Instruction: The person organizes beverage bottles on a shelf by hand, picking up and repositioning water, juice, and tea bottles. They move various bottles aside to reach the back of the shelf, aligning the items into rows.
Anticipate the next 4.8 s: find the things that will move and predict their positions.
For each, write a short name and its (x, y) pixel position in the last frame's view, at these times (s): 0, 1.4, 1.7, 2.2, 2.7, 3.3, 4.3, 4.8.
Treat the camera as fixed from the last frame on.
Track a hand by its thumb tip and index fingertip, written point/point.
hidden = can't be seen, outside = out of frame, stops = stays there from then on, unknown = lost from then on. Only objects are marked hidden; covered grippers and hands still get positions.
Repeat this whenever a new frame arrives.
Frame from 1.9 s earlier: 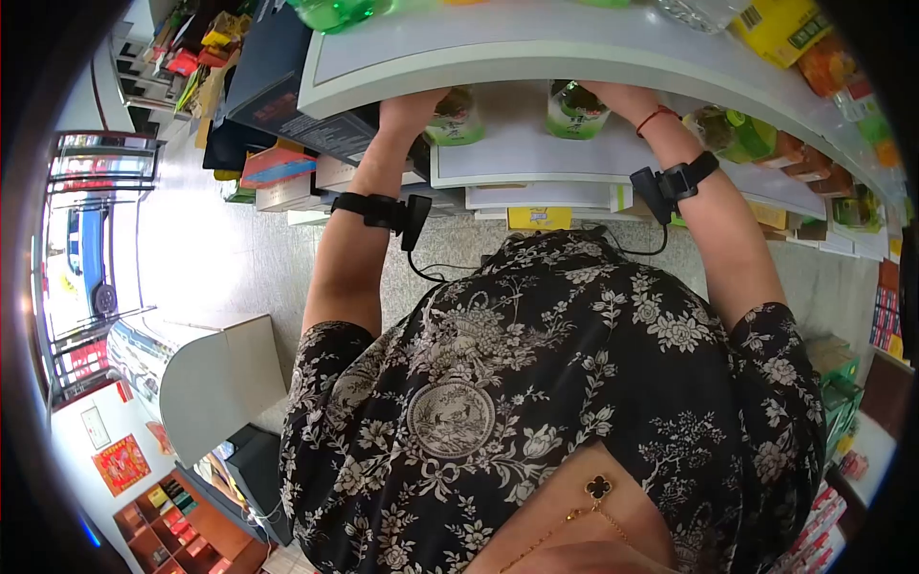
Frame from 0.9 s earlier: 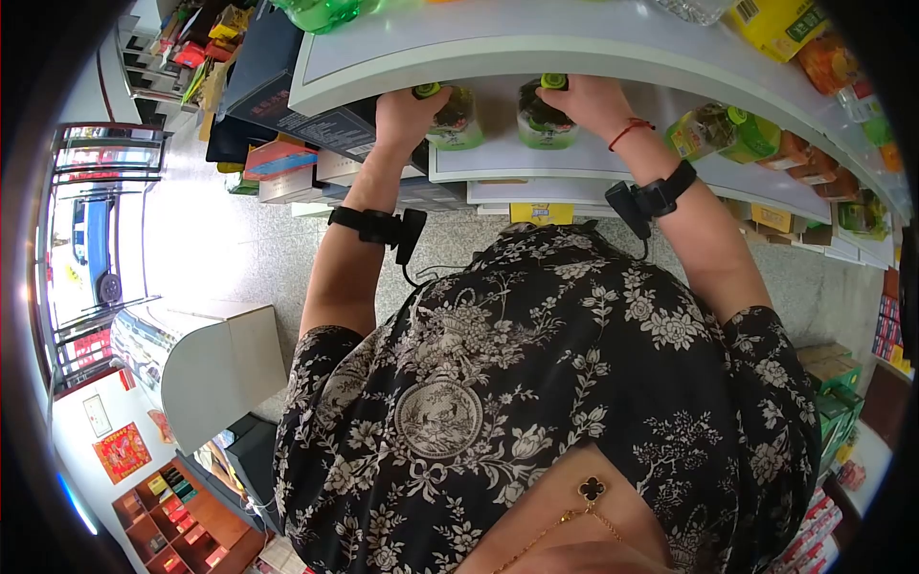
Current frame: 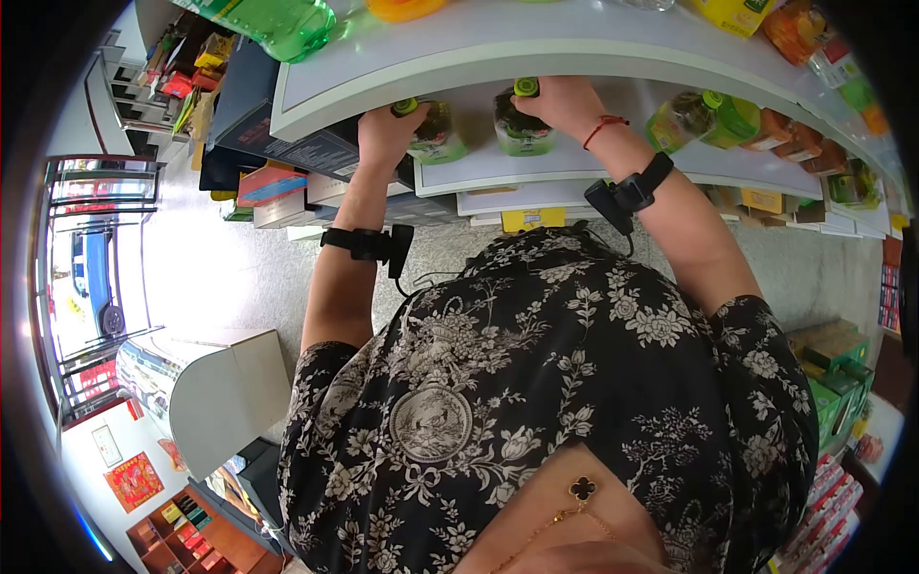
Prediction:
green tea bottle with green cap: (434, 132) (356, 154) (356, 154) (356, 154) (366, 159) (391, 158) (265, 199) (265, 199)
green tea bottle with green cap: (526, 121) (450, 137) (456, 136) (461, 136) (303, 188) stops
green tea bottle with green cap: (682, 121) (566, 131) (565, 129) (566, 128) (569, 131) (599, 132) (567, 128) (490, 127)
left hand: (425, 105)/(407, 97) (447, 120)/(427, 99) (454, 114)/(438, 97) (459, 115)/(442, 97) (341, 132)/(318, 127) (378, 138)/(362, 130) (390, 143)/(374, 127) (488, 118)/(471, 86)
right hand: (519, 100)/(522, 83) (565, 107)/(574, 92) (560, 105)/(569, 90) (561, 104)/(575, 89) (572, 110)/(581, 94) (609, 113)/(619, 95) (562, 109)/(580, 91) (623, 79)/(634, 64)

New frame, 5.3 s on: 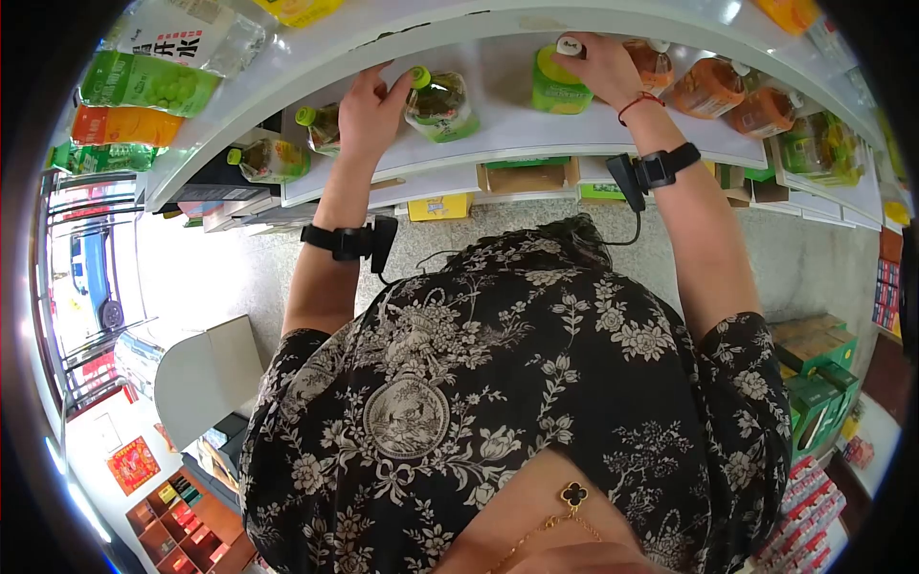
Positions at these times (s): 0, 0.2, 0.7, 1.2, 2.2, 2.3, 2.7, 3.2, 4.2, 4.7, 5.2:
lime-green drink bottle with white cap: (561, 79) (559, 95) (565, 96) (565, 96) (409, 122) (408, 123) (412, 121) (391, 113) stops
orange-label tea bottle with white cap: (646, 67) (646, 67) (646, 67) (560, 74) (497, 104) (500, 105) (507, 102) (507, 102) (505, 106) (501, 103) (498, 102)
orange-label tea bottle with white cap: (709, 88) (709, 88) (709, 88) (709, 88) (709, 88) (709, 88) (709, 88) (593, 84) (597, 98) stops
orange-label tea bottle with white cap: (762, 112) (762, 112) (762, 112) (762, 112) (762, 112) (762, 112) (762, 112) (762, 112) (684, 97) stops
left hand: (411, 79)/(389, 76) (398, 105)/(382, 89) (426, 114)/(409, 89) (471, 82)/(443, 49) (403, 95)/(387, 88) (403, 95)/(388, 89) (405, 95)/(380, 81) (499, 83)/(479, 56) (503, 84)/(486, 69) stops
right hand: (556, 55)/(567, 41) (558, 71)/(565, 57) (589, 72)/(598, 60) (559, 44)/(575, 26) (492, 81)/(505, 63) (491, 81)/(506, 64) (518, 62)/(530, 40) (588, 52)/(603, 36) (691, 60)/(708, 49) (693, 68)/(705, 60) (681, 62)/(696, 38)

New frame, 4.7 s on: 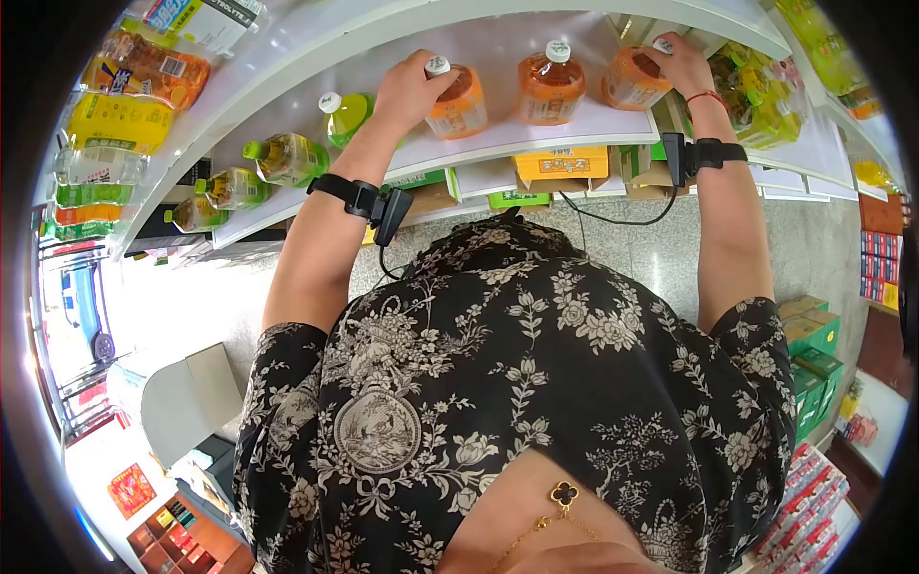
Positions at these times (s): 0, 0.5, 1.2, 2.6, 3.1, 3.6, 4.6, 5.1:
green tea bottle with green cap: (235, 189) (235, 189) (235, 189) (235, 189) (235, 189) (235, 189) (326, 134) (334, 119)
green tea bottle with green cap: (289, 159) (289, 159) (289, 159) (289, 159) (289, 159) (354, 125) (379, 110) (405, 99)
lime-green drink bottle with white cap: (349, 119) (349, 119) (349, 119) (349, 119) (349, 119) (441, 99) (462, 94) (503, 68)
orange-label tea bottle with white cap: (455, 99) (452, 98) (437, 98) (425, 96) (607, 73) stops
orange-label tea bottle with white cap: (551, 85) (551, 85) (540, 78) (535, 75) (686, 86) stops
orange-label tea bottle with white cap: (636, 76) (633, 74) (742, 100) stops
left hand: (455, 75)/(436, 64) (456, 75)/(435, 66) (440, 68)/(423, 59) (436, 68)/(416, 53) (284, 123)/(275, 118) (348, 109)/(324, 96) (317, 102)/(298, 104) (305, 111)/(289, 110)
right hand: (646, 47)/(658, 39) (633, 42)/(647, 17) (539, 47)/(546, 30) (542, 71)/(557, 33) (426, 120)/(421, 76) (431, 74)/(447, 56) (473, 62)/(487, 41) (390, 80)/(400, 60)

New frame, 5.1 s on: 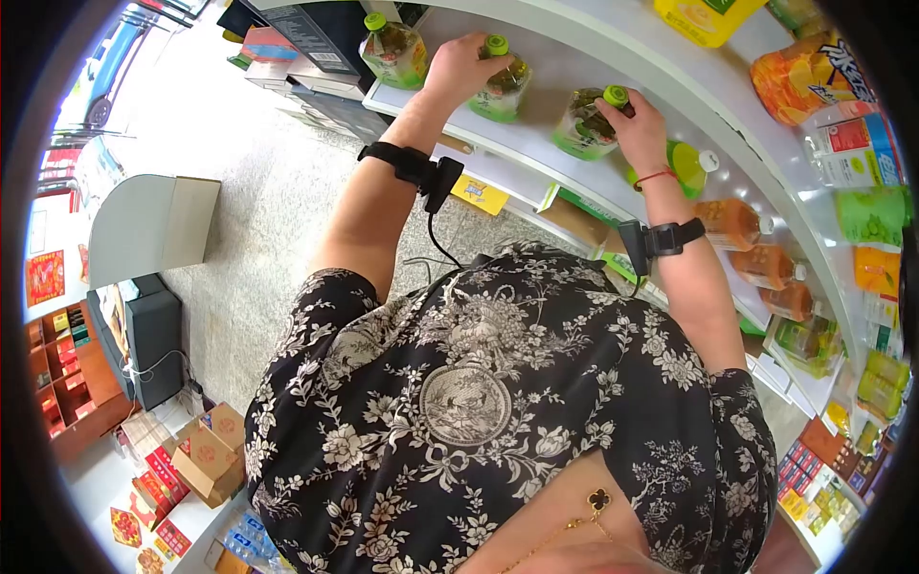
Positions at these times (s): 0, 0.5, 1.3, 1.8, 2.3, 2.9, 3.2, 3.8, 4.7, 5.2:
green tea bottle with green cap: (498, 82) (493, 74) (496, 75) (361, 45) (361, 45) (361, 45) (361, 45) (361, 45) (361, 45) hidden
green tea bottle with green cap: (589, 123) (593, 120) (592, 116) (438, 54) (438, 54) (438, 54) (438, 54) (438, 54) (438, 54) hidden
left hand: (510, 62)/(489, 46) (504, 50)/(483, 34) (515, 59)/(496, 40) (494, 107)/(484, 85) (527, 174)/(527, 154) (502, 161)/(494, 144) (533, 185)/(523, 163) (601, 209)/(600, 177) (783, 359)/(794, 339) (825, 347)/(839, 331)
right hand: (596, 102)/(609, 93) (600, 95)/(612, 91) (608, 95)/(620, 89) (658, 147)/(668, 130) (653, 254)/(657, 244) (650, 325)/(647, 325) (652, 347)/(647, 347) (645, 400)/(641, 397) (733, 447)/(731, 441) (833, 360)/(844, 349)

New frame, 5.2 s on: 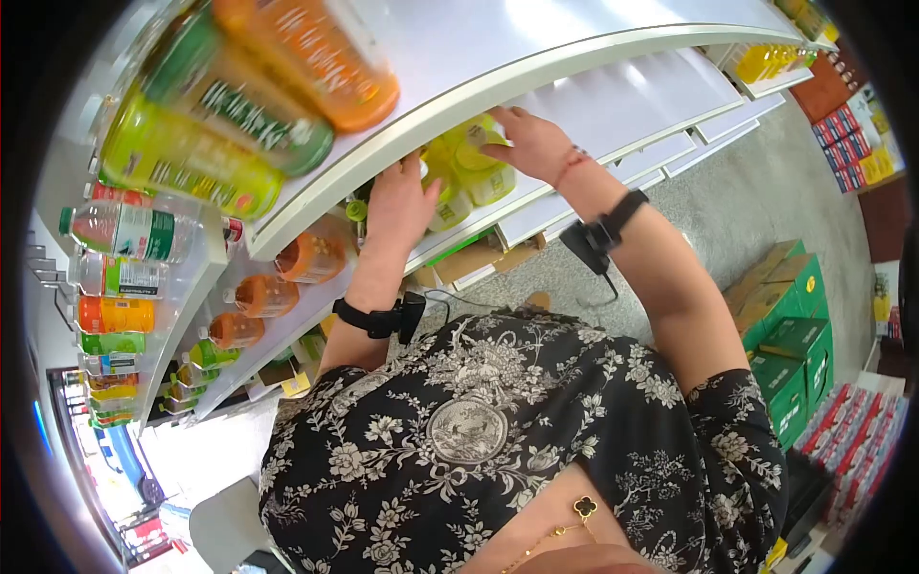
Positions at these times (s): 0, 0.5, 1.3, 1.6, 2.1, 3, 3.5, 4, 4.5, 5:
yellow drink bottle with white cap: (485, 165) (517, 155) (713, 91) (725, 76) (726, 71) (737, 65) (741, 64) (737, 64) (743, 62) (783, 73)
yellow drink bottle with white cap: (462, 129) (462, 129) (460, 149) (501, 135) (630, 92) (695, 73) (705, 72) (712, 74) (716, 73) (701, 73)
left hand: (437, 183)/(415, 149) (444, 177)/(412, 149) (433, 117)/(412, 114) (476, 106)/(461, 103) (619, 55)/(606, 46) (699, 44)/(689, 35) (716, 45)/(701, 35) (721, 47)/(707, 38) (726, 44)/(714, 37) (683, 56)/(667, 57)
right hand: (490, 151)/(489, 113) (515, 150)/(511, 128) (702, 80)/(703, 71) (723, 67)/(721, 57) (723, 59)/(724, 54) (725, 56)/(723, 46) (729, 54)/(728, 50) (729, 55)/(730, 53) (733, 51)/(732, 42) (708, 55)/(703, 43)

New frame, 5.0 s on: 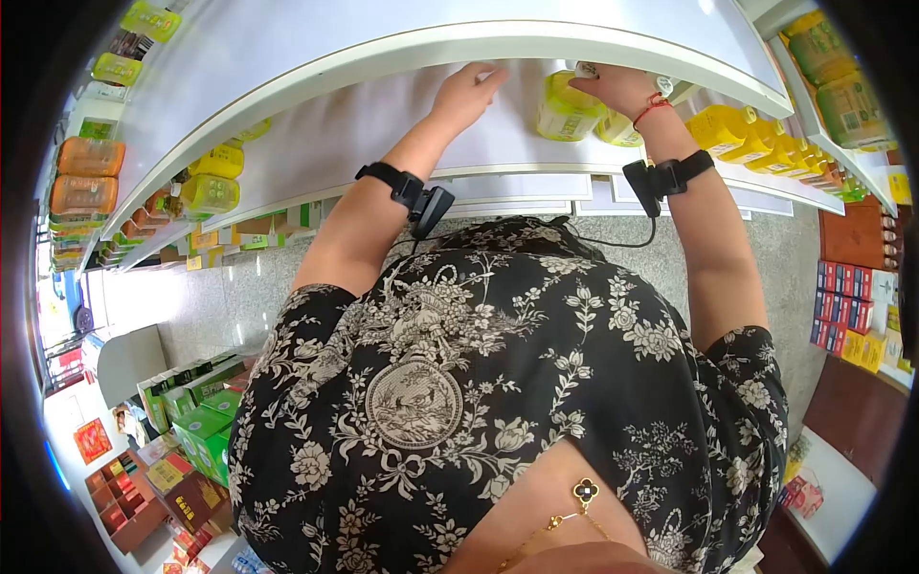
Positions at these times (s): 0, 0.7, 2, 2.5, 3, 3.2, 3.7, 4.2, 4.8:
yellow drink bottle with white cap: (569, 106) (570, 105) (681, 147) (681, 147) (661, 143) (652, 142) (731, 121) stops
left hand: (504, 75)/(496, 72) (402, 112)/(403, 115) (373, 131)/(361, 136) (464, 128)/(447, 129) (420, 129)/(408, 125) (343, 129)/(331, 127) (234, 161)/(210, 164) (287, 106)/(270, 107) (306, 94)/(290, 101)
right hand: (571, 79)/(585, 60) (575, 80)/(586, 65) (709, 102)/(715, 82) unknown

